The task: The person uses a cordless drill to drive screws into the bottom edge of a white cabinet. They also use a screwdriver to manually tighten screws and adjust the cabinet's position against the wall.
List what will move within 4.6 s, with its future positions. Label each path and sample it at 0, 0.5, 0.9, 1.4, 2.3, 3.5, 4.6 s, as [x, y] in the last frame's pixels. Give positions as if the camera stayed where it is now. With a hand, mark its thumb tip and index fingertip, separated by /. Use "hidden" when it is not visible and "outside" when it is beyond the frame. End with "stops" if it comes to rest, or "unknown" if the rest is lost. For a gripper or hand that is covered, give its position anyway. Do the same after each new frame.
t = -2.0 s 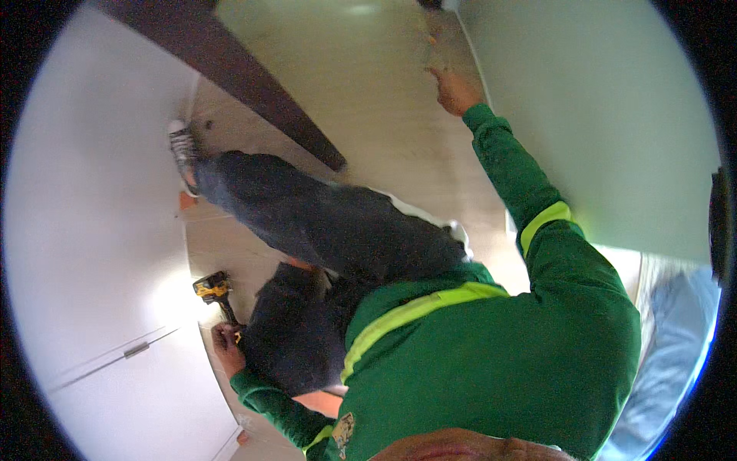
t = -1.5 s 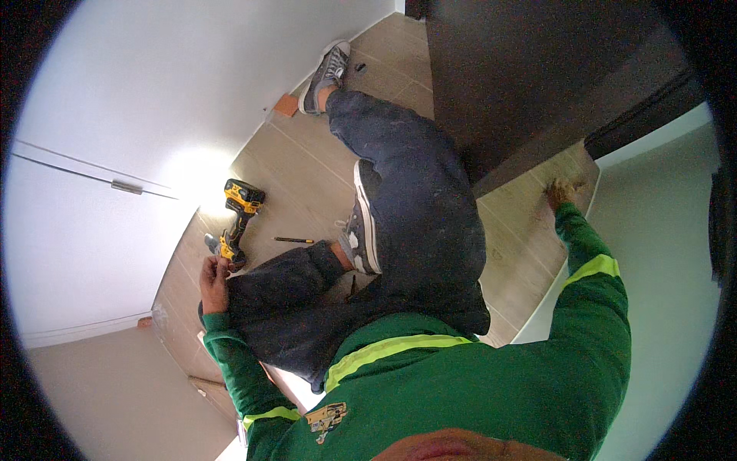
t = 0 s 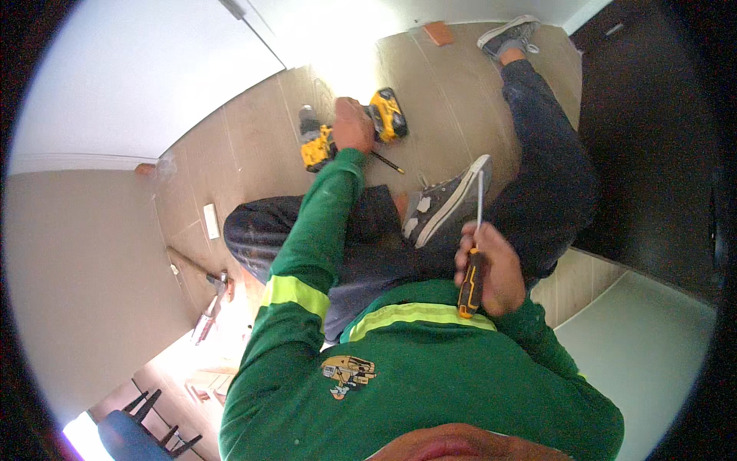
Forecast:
yellow and black cordless drill: [349, 130] [357, 149] stops
screwdriver with black and orange handle: [473, 263] [361, 100] [350, 90] [345, 87] [346, 87] [335, 92] [330, 84]
left hand: [358, 102]/[351, 104] [313, 59]/[320, 58] [316, 58]/[325, 57] [322, 55]/[331, 56] [323, 51]/[333, 53] [325, 58]/[335, 61] [323, 57]/[330, 61]
right hand: [478, 231]/[467, 230] [362, 107]/[369, 103] [347, 94]/[354, 93] [346, 89]/[349, 95] [341, 93]/[349, 91] [335, 79]/[336, 90] [332, 84]/[334, 92]

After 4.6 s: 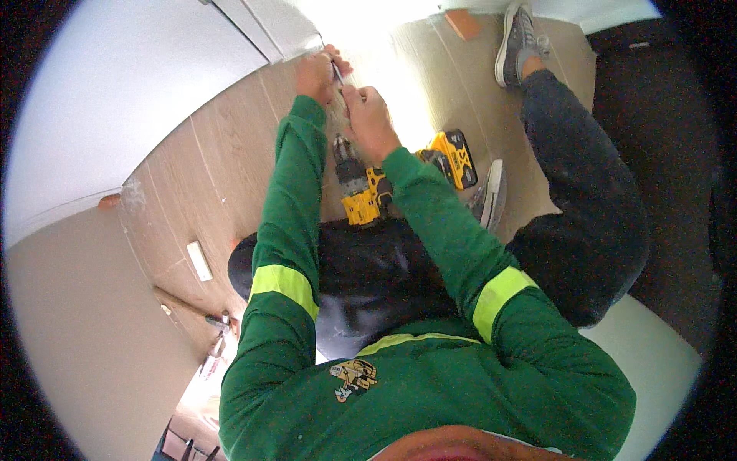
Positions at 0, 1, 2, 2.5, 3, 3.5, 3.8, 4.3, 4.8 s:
left hand: [329, 47]/[338, 53] [328, 42]/[336, 47] [329, 45]/[330, 48] [328, 43]/[329, 46] [326, 43]/[328, 42] stops
right hand: [347, 90]/[346, 98] [351, 83]/[338, 99] [353, 86]/[344, 105] [352, 88]/[346, 105] [357, 83]/[343, 100] [354, 92]/[350, 96] [350, 97]/[347, 103] [356, 116]/[363, 119] [362, 120]/[374, 118]

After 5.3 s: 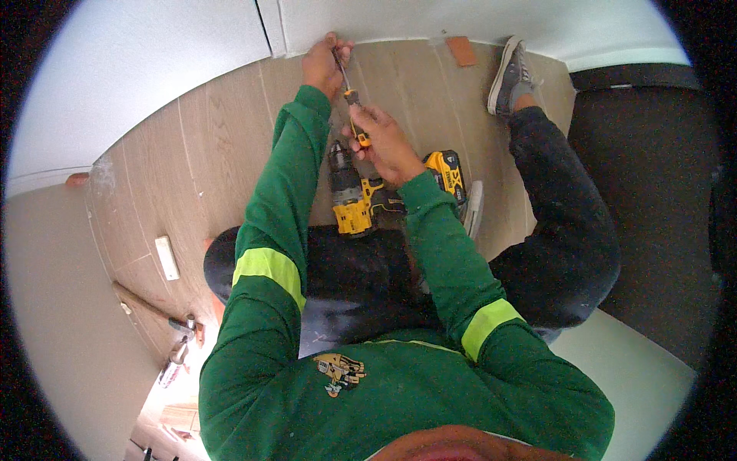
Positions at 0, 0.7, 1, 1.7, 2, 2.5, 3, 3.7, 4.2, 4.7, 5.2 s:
yellow and black cordless drill: [386, 198] [386, 198] [386, 198] [386, 198] [386, 198] [386, 198] [386, 198] [387, 187] [388, 176] [481, 238] [465, 280]
screwdriver with black and orange handle: [351, 98] [358, 98] [395, 105] [449, 149] [452, 155] [505, 152] [534, 185] [608, 259] [546, 288] hidden hidden
left hand: [327, 36]/[338, 40] [327, 39]/[338, 40] [334, 38]/[340, 44] [329, 39]/[339, 41] [337, 36]/[334, 38] [387, 72]/[394, 79] [333, 91]/[320, 85] [335, 153]/[291, 158] [324, 130]/[322, 133] [424, 157]/[406, 105] [400, 169]/[372, 148]
right hand: [349, 121]/[353, 120] [357, 110]/[360, 112] [388, 119]/[392, 118] [446, 163]/[441, 157] [452, 170]/[444, 164] [503, 165]/[491, 162] [528, 192]/[522, 189] [598, 266]/[604, 258] [540, 293]/[540, 287] [488, 286]/[494, 277] [553, 319]/[555, 314]

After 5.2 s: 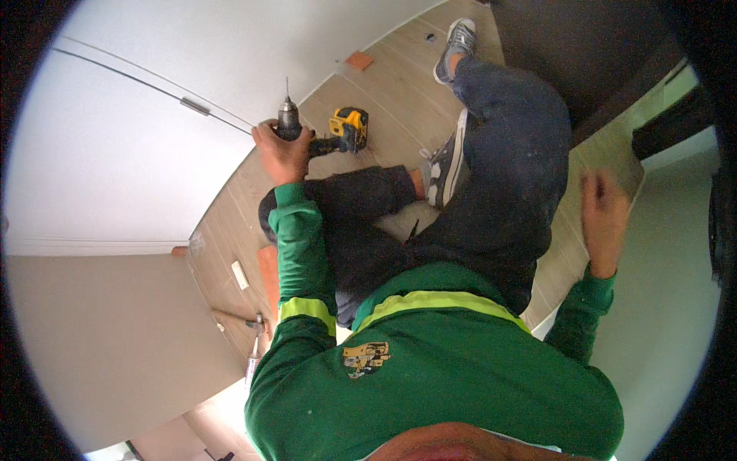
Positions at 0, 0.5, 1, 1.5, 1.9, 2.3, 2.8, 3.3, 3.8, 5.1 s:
yellow and black cordless drill: [319, 143] [338, 146] [346, 150] [385, 100] [436, 89] [409, 80] [420, 91] [413, 90] [403, 76] [432, 97]
left hand: [307, 125]/[279, 123] [318, 106]/[280, 99] [328, 104]/[280, 93] [282, 257]/[265, 258] [298, 244]/[282, 239] [326, 169]/[313, 155] [317, 165]/[304, 150] [307, 161]/[293, 146] [256, 208]/[241, 200] [403, 96]/[414, 108]
right hand: [577, 180]/[581, 176] [345, 145]/[345, 101] [331, 141]/[336, 108] [373, 92]/[381, 94] [425, 68]/[427, 69] [386, 45]/[397, 42] [372, 52]/[382, 40] [387, 44]/[401, 38] [394, 46]/[393, 41] [449, 86]/[450, 89]

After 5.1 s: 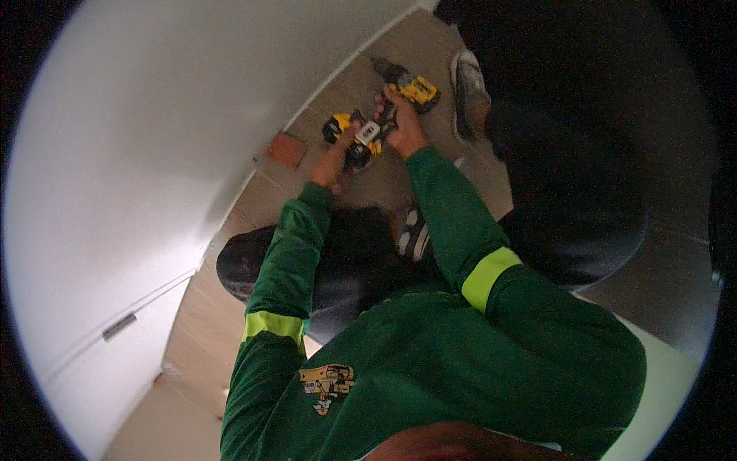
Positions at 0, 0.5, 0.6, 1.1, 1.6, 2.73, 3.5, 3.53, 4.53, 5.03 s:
left hand: [353, 126]/[362, 131] [351, 132]/[352, 130] [352, 133]/[352, 131] [345, 133]/[352, 134] [347, 133]/[354, 134] [345, 131]/[352, 136] [346, 130]/[350, 134] stops
right hand: [388, 91]/[387, 93] [379, 93]/[380, 95] [381, 94]/[381, 95] [378, 96]/[377, 96] [379, 96]/[376, 97] [373, 97]/[375, 100] stops

